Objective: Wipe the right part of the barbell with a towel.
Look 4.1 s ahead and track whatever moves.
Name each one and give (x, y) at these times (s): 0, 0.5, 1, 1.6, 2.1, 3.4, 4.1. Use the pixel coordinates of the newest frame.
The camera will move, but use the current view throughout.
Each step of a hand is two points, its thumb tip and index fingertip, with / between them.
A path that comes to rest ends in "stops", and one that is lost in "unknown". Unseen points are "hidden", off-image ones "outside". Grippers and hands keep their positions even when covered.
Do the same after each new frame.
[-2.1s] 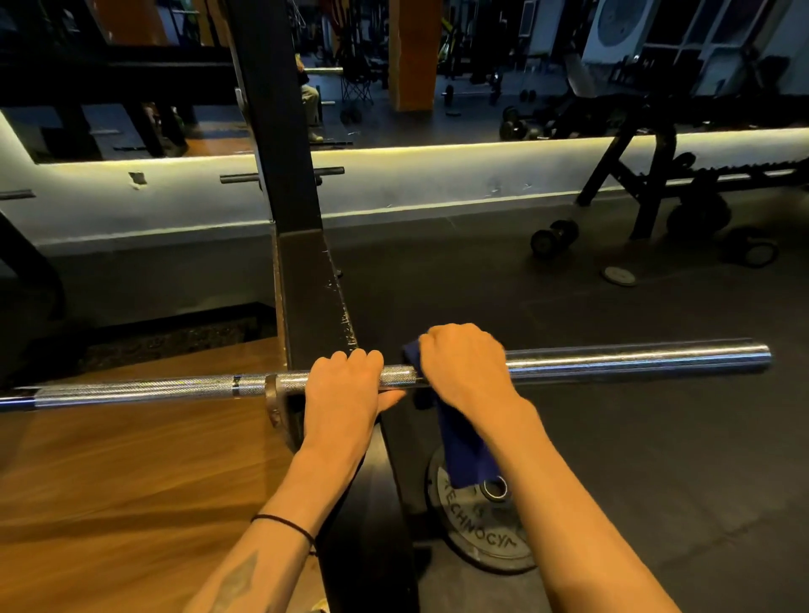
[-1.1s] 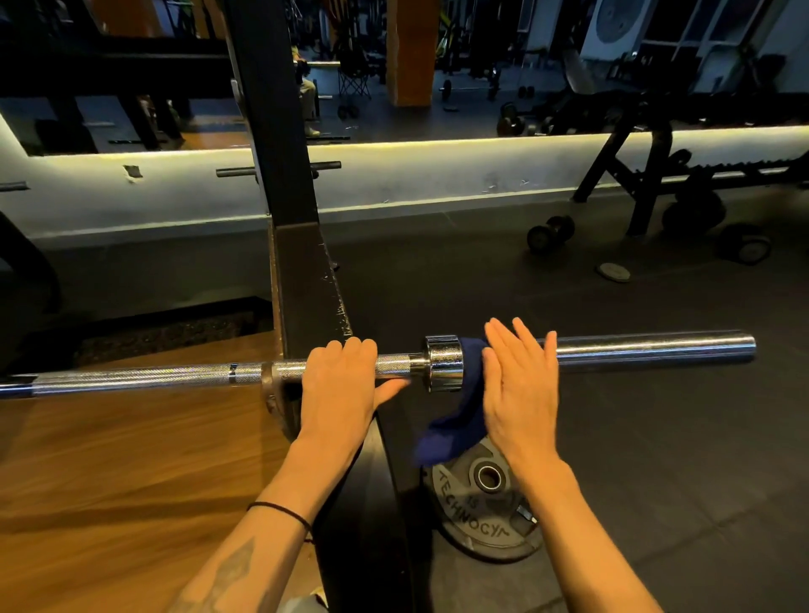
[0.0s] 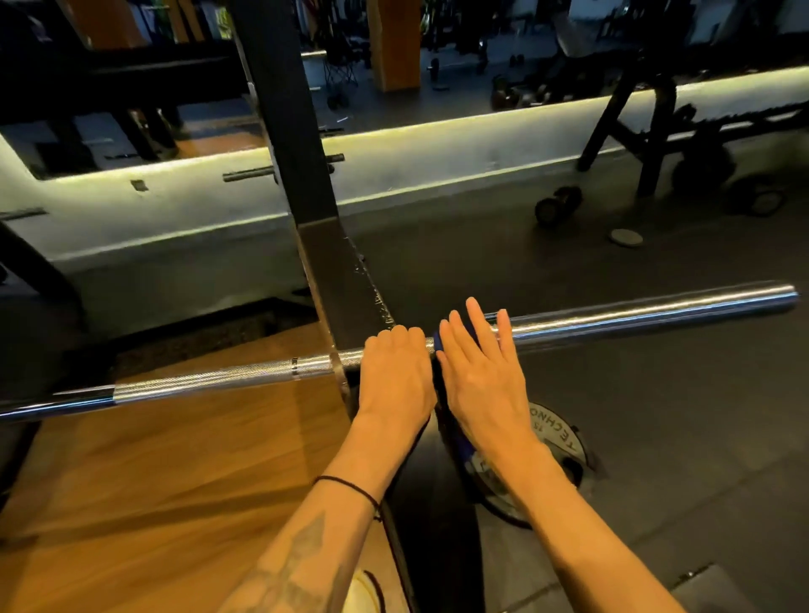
dark blue towel: (450, 411) (414, 335) (439, 401) (400, 332) (353, 350) (403, 345) (399, 344)
chrome barbell: (253, 374) (167, 382) (158, 386) (146, 391) (153, 390) (116, 395) (112, 400)
left hand: (423, 357)/(415, 344) (290, 333)/(303, 315) (281, 353)/(271, 358) (288, 372)/(270, 364) (293, 378)/(270, 362) (291, 376)/(271, 359) (286, 377)/(270, 364)
right hand: (447, 346)/(453, 321) (372, 353)/(373, 329) (371, 358)/(373, 334) (382, 384)/(357, 339) (383, 384)/(358, 341) (374, 396)/(350, 334) (407, 349)/(417, 322)

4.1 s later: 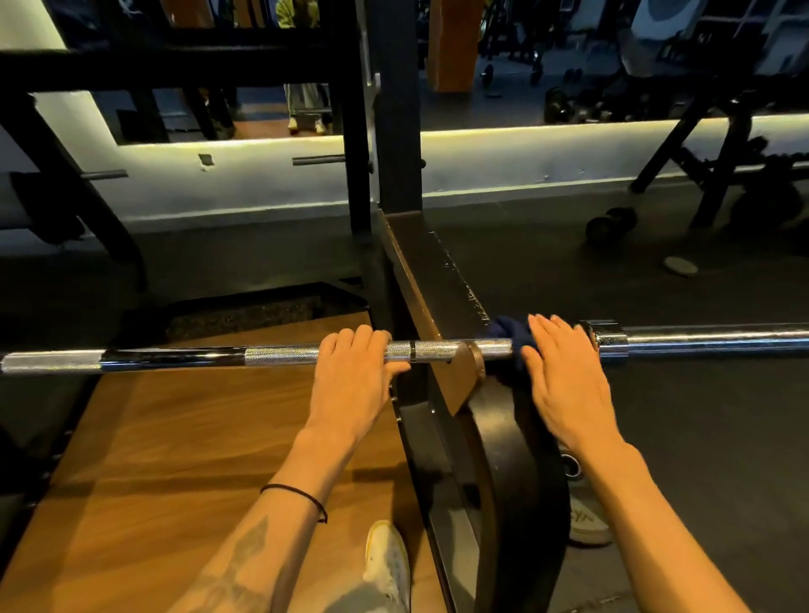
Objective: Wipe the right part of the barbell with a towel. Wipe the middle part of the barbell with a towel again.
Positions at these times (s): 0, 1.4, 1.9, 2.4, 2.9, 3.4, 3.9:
dark blue towel: (512, 341) (457, 275) (374, 328) (382, 405) (308, 384) (284, 424) (370, 417)
chrome barbell: (265, 356) (164, 357) (144, 357) (144, 355) (136, 358) (133, 360) (82, 358)
left hand: (407, 358)/(383, 344) (287, 344)/(272, 359) (284, 345)/(268, 361) (281, 350)/(270, 350) (285, 354)/(268, 349) (280, 366)/(264, 347) (236, 338)/(204, 365)
right hand: (527, 346)/(528, 322) (508, 189)/(490, 234) (405, 246)/(402, 270) (384, 342)/(388, 344) (332, 351)/(336, 347) (285, 370)/(290, 349) (376, 342)/(372, 341)

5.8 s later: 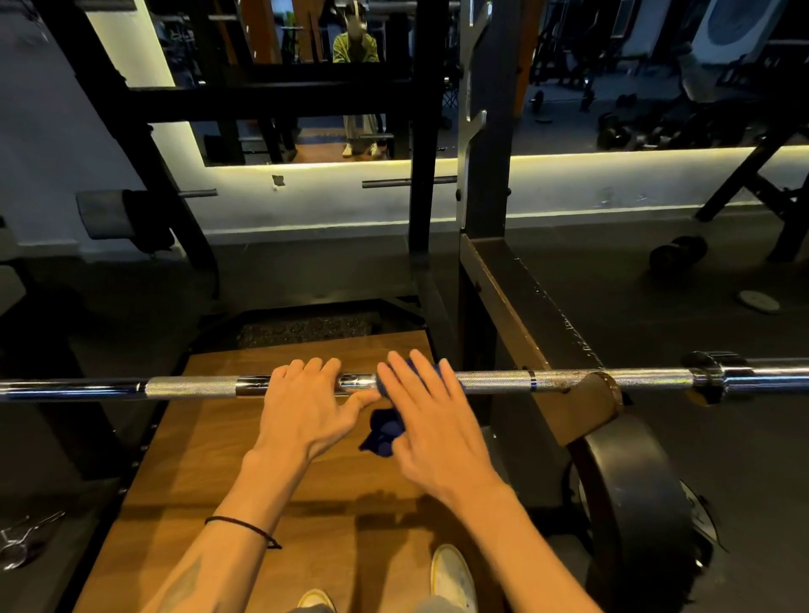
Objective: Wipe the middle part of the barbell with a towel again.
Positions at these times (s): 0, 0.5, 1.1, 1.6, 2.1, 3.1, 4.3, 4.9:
dark blue towel: (384, 426) (459, 394) (470, 387) (415, 464) (356, 414) (445, 439) (302, 481) (382, 448)
chrome barbell: (234, 386) (220, 400) (203, 424) (192, 427) (194, 426) (185, 427) (191, 425) (197, 425)
left hand: (377, 385)/(338, 377) (380, 391)/(336, 396) (381, 406)/(329, 417) (353, 402)/(332, 403) (352, 409)/(337, 400) (313, 414)/(288, 409) (305, 424)/(295, 405) (283, 410)/(248, 424)
right hand: (395, 433)/(385, 364) (386, 438)/(385, 371) (472, 427)/(470, 372) (432, 430)/(426, 379) (362, 427)/(354, 386) (459, 385)/(461, 385) (304, 405)/(307, 399) (391, 399)/(387, 389)

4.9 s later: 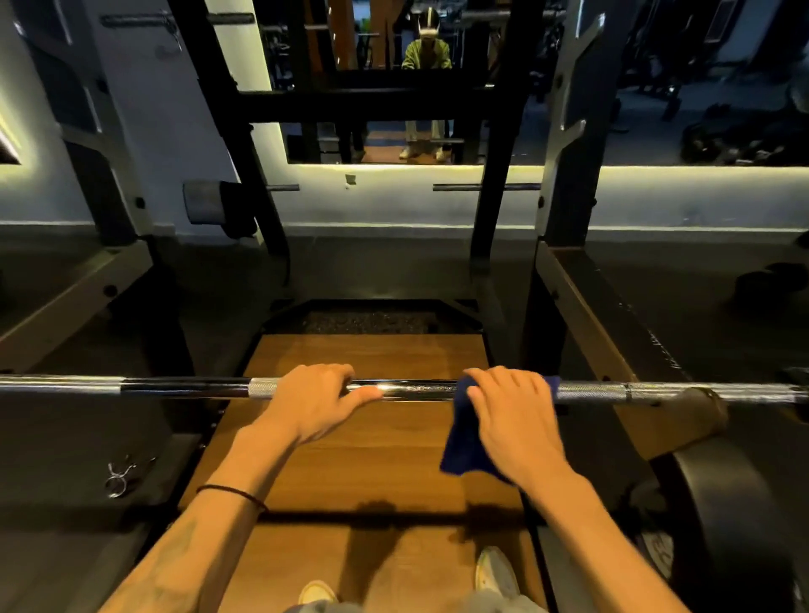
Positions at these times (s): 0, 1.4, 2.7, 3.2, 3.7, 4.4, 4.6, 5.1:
dark blue towel: (468, 432) (462, 428) (430, 432) (401, 420) (307, 412) (359, 411) (311, 419) (346, 394)
left hand: (384, 385)/(348, 394) (336, 379)/(295, 389) (324, 393)/(309, 382) (305, 398)/(308, 377) (310, 395)/(306, 383) (317, 378)/(315, 373) (303, 400)/(309, 383) (288, 406)/(305, 372)
right hand: (481, 388)/(473, 379) (454, 380)/(456, 368) (436, 381)/(436, 385) (408, 389)/(415, 383) (311, 385)/(313, 390) (360, 368)/(367, 387) (313, 377)/(320, 388) (353, 375)/(362, 393)

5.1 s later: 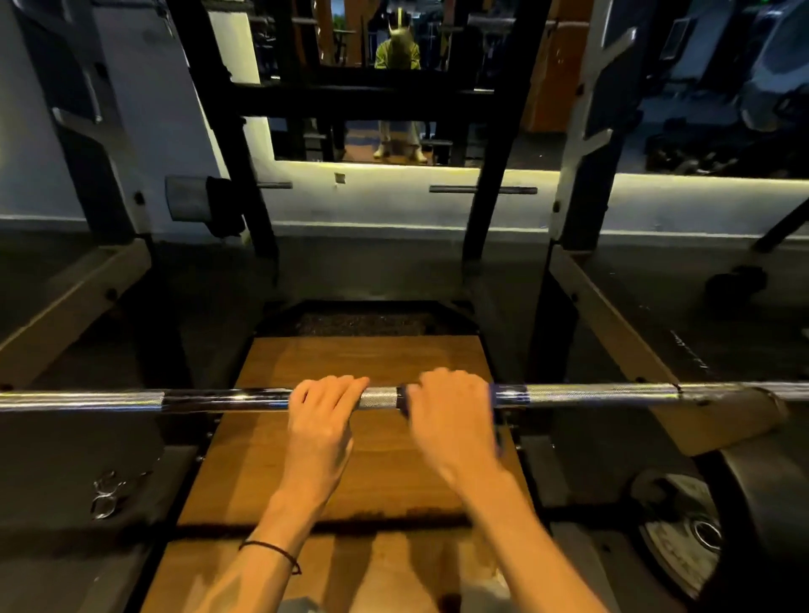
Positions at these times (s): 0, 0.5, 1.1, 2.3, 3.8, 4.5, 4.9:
dark blue towel: (407, 402) (479, 413) (461, 443) (384, 439) (327, 425) (384, 431) (436, 439)
chrome barbell: (367, 398) (360, 397) (364, 397) (342, 398) (359, 397) (344, 396) (354, 397)
left hand: (341, 417)/(361, 380) (371, 397)/(366, 381) (374, 390)/(359, 390) (326, 384)/(316, 394) (317, 410)/(311, 393) (334, 394)/(320, 387) (332, 401)/(317, 387)
right hand: (417, 382)/(421, 400) (488, 383)/(485, 390) (478, 379)/(472, 401) (391, 398)/(396, 395) (335, 386)/(345, 401) (393, 379)/(402, 400) (442, 381)/(460, 403)

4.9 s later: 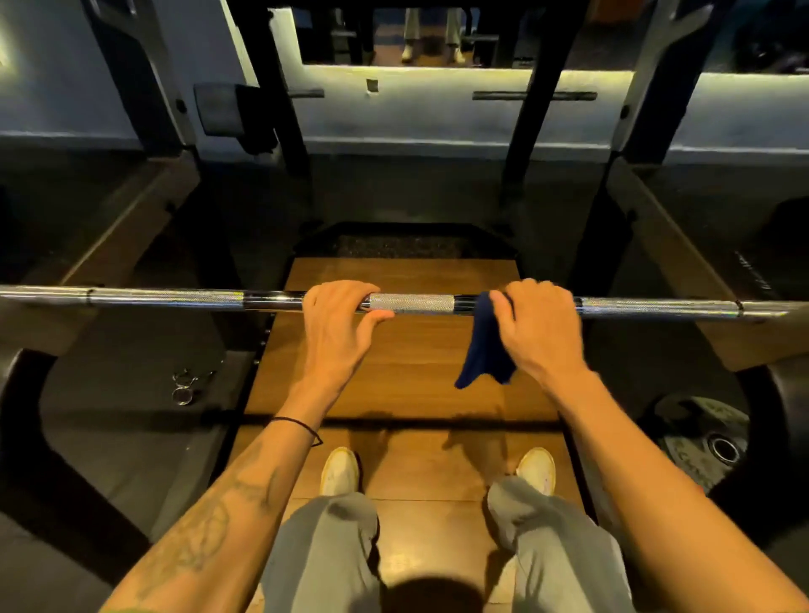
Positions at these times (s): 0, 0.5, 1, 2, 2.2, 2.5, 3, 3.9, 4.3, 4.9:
dark blue towel: (487, 344) (481, 347) (421, 334) (521, 345) (514, 342) (497, 323) (505, 331) (489, 311) (409, 321) (350, 321)
left hand: (392, 306)/(377, 293) (391, 308)/(376, 292) (392, 306)/(362, 311) (375, 278)/(359, 299) (371, 287)/(345, 304) (376, 297)/(343, 308) (353, 311)/(345, 292) (363, 305)/(342, 297) (356, 309)/(345, 293) (349, 319)/(346, 291)
right hand: (496, 291)/(511, 312) (495, 289)/(501, 311) (430, 297)/(438, 305) (534, 293)/(537, 312) (535, 290)/(534, 306) (434, 291)/(438, 308) (529, 292)/(529, 309) (505, 296)/(503, 309) (429, 293)/(441, 309) (365, 289)/(373, 307)

